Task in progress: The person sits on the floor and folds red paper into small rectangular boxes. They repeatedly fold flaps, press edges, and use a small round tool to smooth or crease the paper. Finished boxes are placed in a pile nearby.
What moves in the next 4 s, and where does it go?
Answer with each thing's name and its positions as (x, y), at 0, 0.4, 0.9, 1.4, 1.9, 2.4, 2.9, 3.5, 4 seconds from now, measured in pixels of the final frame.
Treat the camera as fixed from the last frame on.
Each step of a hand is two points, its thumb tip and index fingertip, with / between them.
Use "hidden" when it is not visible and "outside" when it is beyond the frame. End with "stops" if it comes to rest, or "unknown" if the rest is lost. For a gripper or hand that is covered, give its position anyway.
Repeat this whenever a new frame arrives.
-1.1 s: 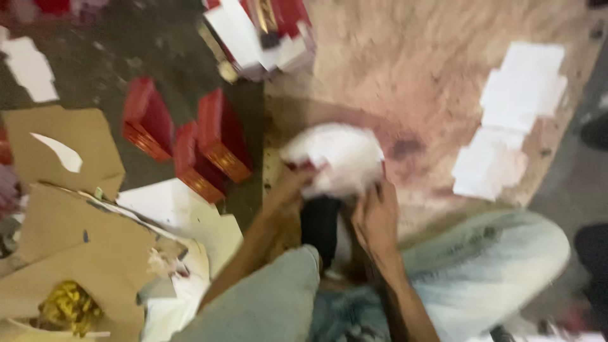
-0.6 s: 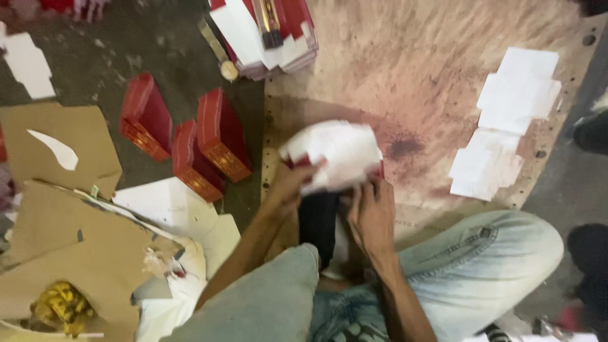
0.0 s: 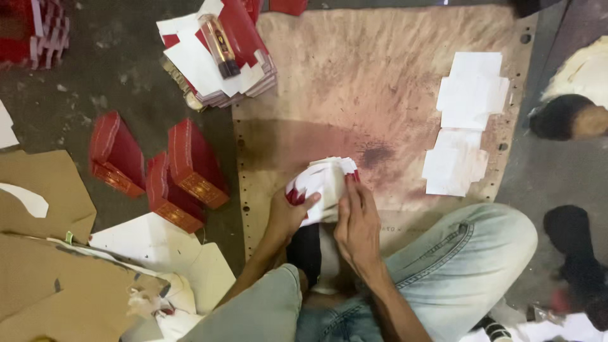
stack of red and white paper box blanks: (323, 188) (307, 173) (310, 175) (311, 181) (312, 182) (320, 184) (323, 193) (322, 187) (322, 184)
left hand: (312, 190)/(302, 175) (305, 185)/(298, 174) (305, 186)/(298, 178) (303, 185)/(290, 169) (303, 185)/(295, 173) (290, 183)/(282, 174) (302, 192)/(294, 183) (305, 192)/(296, 179) (304, 190)/(297, 177)
right hand: (337, 206)/(343, 188) (335, 207)/(340, 188) (333, 206)/(339, 190) (332, 207)/(339, 190) (333, 207)/(341, 190) (348, 287)/(341, 260) (343, 215)/(345, 200) (341, 206)/(345, 188) (337, 207)/(345, 189)

